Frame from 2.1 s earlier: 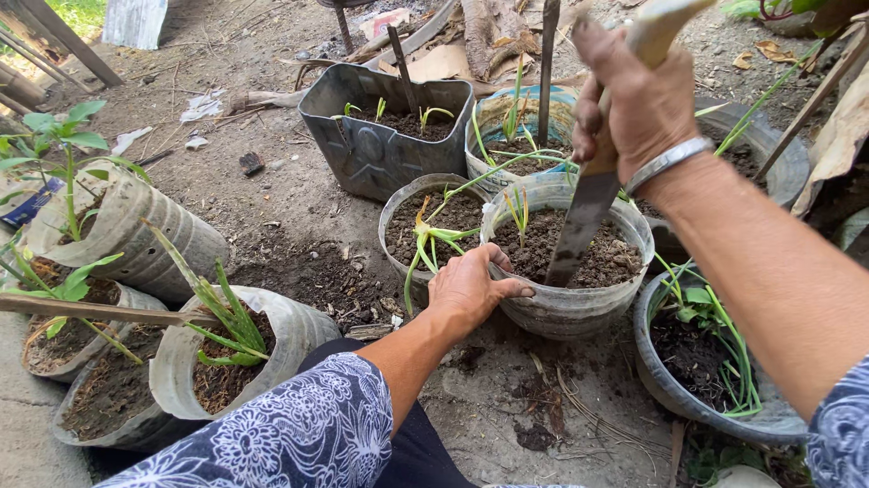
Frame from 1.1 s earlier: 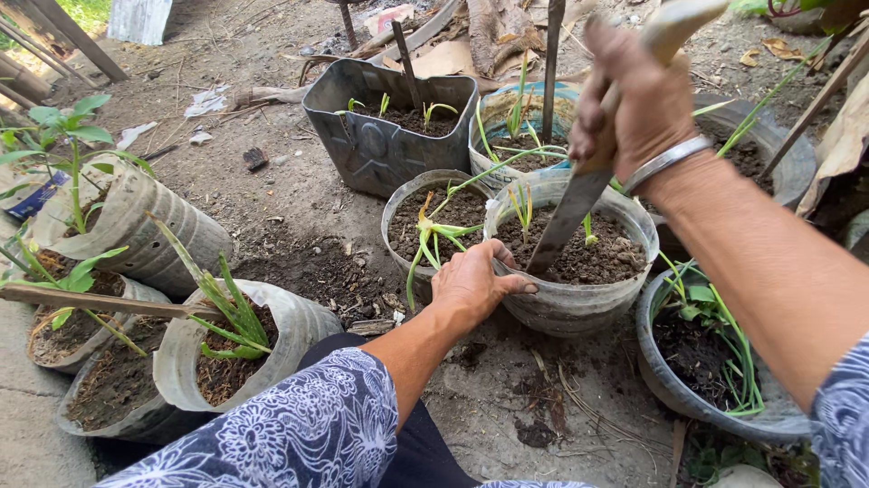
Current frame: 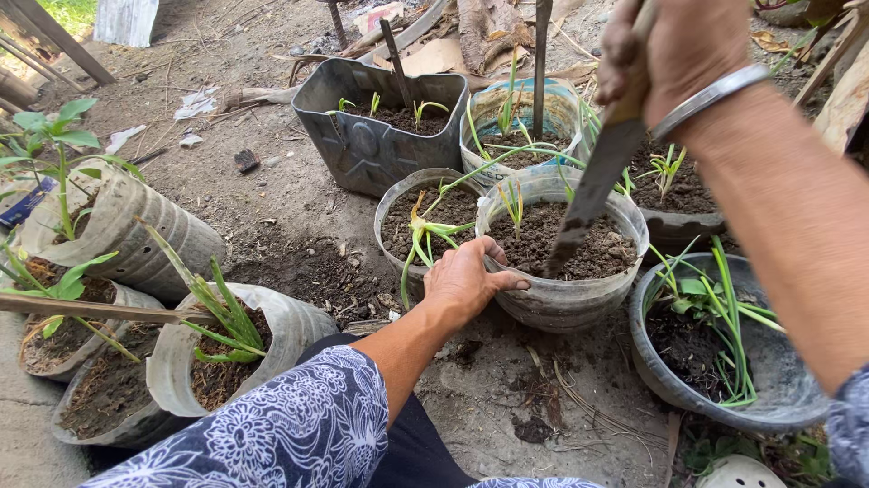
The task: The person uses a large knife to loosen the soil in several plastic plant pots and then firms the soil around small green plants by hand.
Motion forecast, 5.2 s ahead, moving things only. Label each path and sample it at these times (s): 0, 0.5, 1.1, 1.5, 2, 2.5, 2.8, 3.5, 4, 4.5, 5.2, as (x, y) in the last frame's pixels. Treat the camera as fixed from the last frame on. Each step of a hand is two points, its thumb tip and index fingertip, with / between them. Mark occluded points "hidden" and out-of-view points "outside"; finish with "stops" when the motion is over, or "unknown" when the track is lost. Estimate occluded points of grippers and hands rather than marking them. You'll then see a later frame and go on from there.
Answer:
large knife with pale yellow handle: (621, 129) (620, 152) (604, 164) (569, 183) (592, 193) (590, 192) (609, 147) (671, 148) (747, 215) (778, 221) (774, 209)
right hand: outside/(637, 15) (604, 16)/(620, 60) (601, 15)/(610, 62) (556, 56)/(571, 94) (597, 53)/(607, 96) (586, 59)/(594, 104) (615, 1)/(616, 70) outside/(735, 43) (819, 115)/(820, 145) (860, 106)/(838, 141) outside

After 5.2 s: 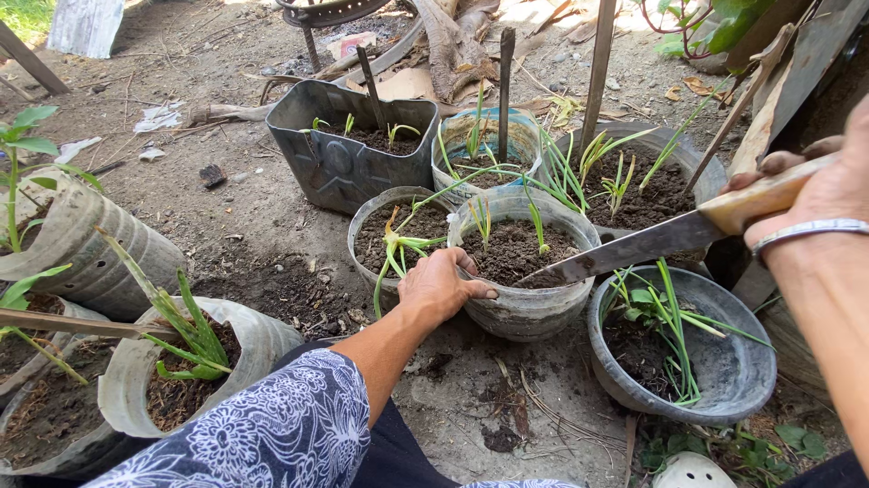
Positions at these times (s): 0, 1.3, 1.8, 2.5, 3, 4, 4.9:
large knife with pale yellow handle: (706, 224) (720, 199) (694, 189) (666, 277) (651, 277) stops
left hand: (495, 298)/(471, 276) (493, 294)/(468, 273) (494, 297)/(469, 274) (495, 294)/(469, 269) (492, 297)/(468, 274) (493, 280)/(517, 255) (501, 270)/(519, 256)
right hand: (864, 125)/(821, 151) (859, 50)/(828, 84) (820, 10)/(752, 66) (657, 159)/(666, 185) (667, 227)/(702, 220) (524, 325)/(526, 314) (526, 326)/(530, 316)

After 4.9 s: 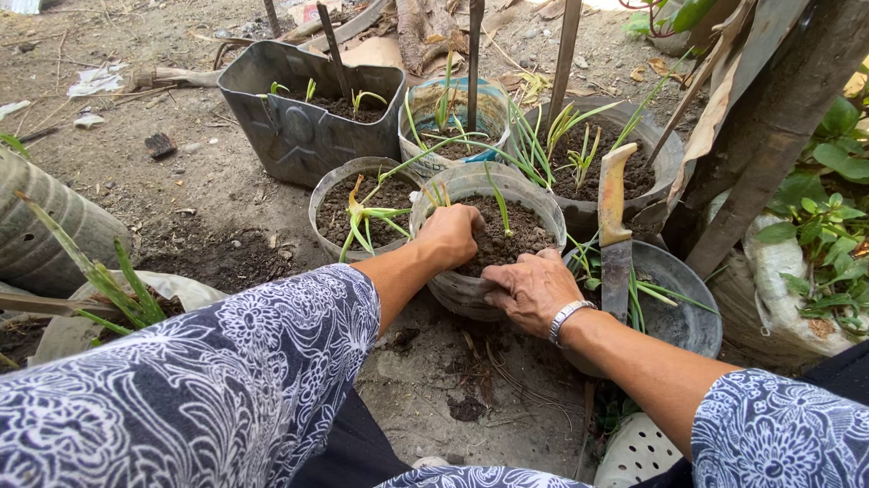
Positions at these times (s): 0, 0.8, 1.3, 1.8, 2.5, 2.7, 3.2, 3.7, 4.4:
left hand: (465, 244)/(482, 230) (476, 243)/(482, 228) (479, 256)/(479, 257) (488, 295)/(489, 287) (484, 296)/(484, 289) (484, 297)/(487, 287) (477, 296)/(476, 290) stops
right hand: (488, 297)/(493, 288) (488, 303)/(492, 293) (487, 292)/(489, 279) (512, 255)/(519, 211) (509, 186)/(473, 188) (503, 211)/(479, 205) (488, 186)/(452, 191) (496, 204)/(484, 199) (525, 211)/(503, 217)

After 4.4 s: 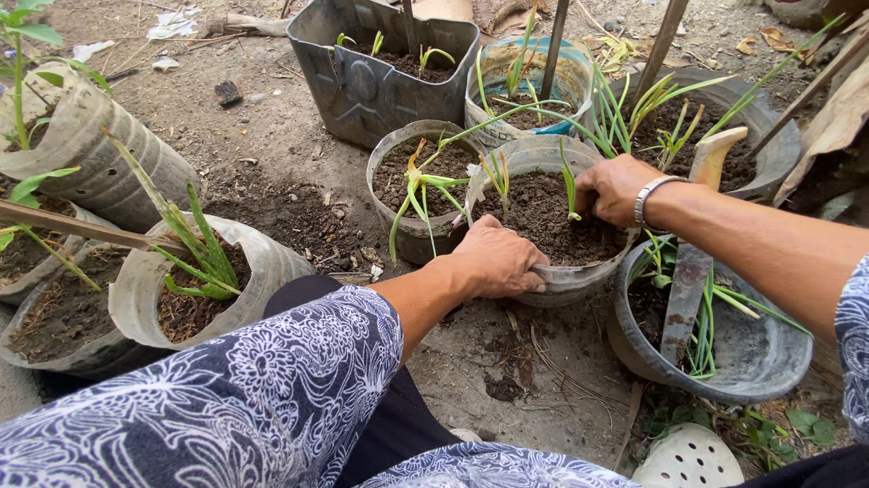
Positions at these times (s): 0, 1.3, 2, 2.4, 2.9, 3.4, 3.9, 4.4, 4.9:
right hand: (605, 203)/(578, 207) (592, 268)/(570, 251) (577, 244)/(545, 236) (555, 226)/(530, 219) (595, 243)/(579, 247) (602, 202)/(582, 206) (583, 262)/(572, 265) (593, 222)/(575, 193) (558, 252)/(564, 248)

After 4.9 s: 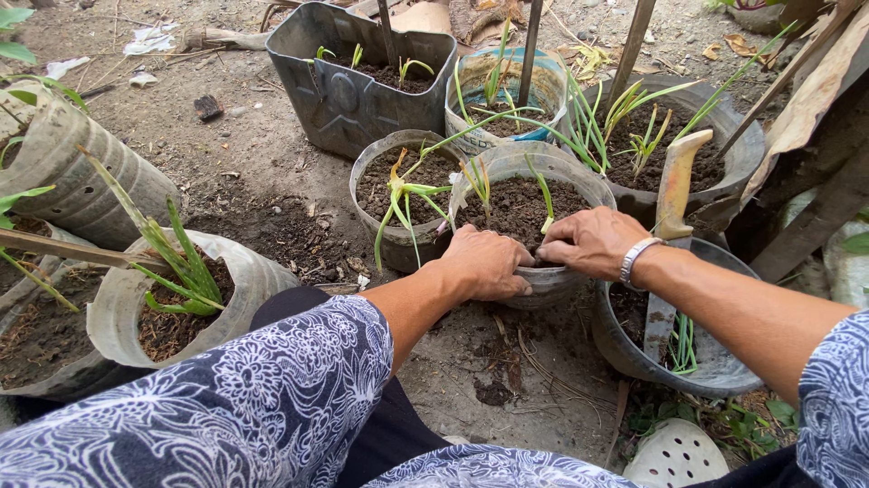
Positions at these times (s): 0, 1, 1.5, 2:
left hand: (526, 295)/(529, 277) (528, 259)/(544, 213) (514, 251)/(527, 246) (508, 251)/(525, 247)
right hand: (543, 252)/(549, 248) (542, 265)/(548, 277) (543, 266)/(545, 274) (538, 262)/(543, 271)

